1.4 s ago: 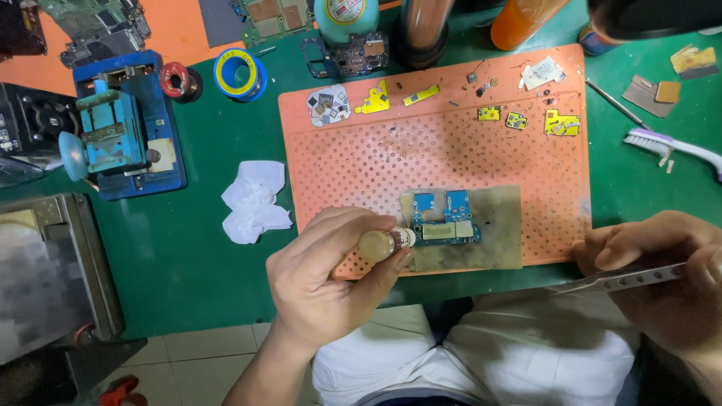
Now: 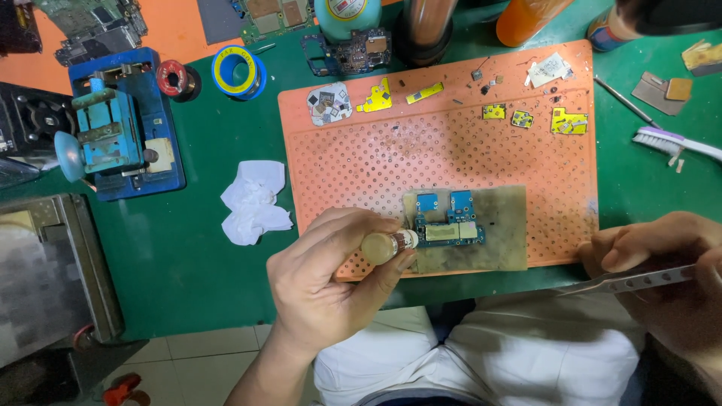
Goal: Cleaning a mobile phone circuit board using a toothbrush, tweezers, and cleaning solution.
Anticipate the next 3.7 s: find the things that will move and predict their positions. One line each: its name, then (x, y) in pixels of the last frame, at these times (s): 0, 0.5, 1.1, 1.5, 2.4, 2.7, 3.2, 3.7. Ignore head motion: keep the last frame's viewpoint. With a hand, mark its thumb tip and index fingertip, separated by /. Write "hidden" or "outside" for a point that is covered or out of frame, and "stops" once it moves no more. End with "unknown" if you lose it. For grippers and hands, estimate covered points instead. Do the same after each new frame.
small bottle with white cap: (388, 245) (388, 245) (388, 245) (364, 253) (189, 196) (198, 181) stops
metal tweezers: (643, 280) (643, 280) (644, 280) (690, 270) (704, 297) outside outside outside
left hand: (410, 251)/(389, 233) (410, 250)/(388, 234) (408, 252)/(387, 235) (385, 263)/(365, 243) (205, 231)/(141, 232) (213, 227)/(150, 221) (163, 281)/(127, 322) (420, 227)/(441, 204)
right hand: (712, 263)/(620, 269) (709, 263)/(618, 269) (711, 264)/(618, 270) (717, 259)/(616, 258) (695, 293)/(600, 297) outside outside outside

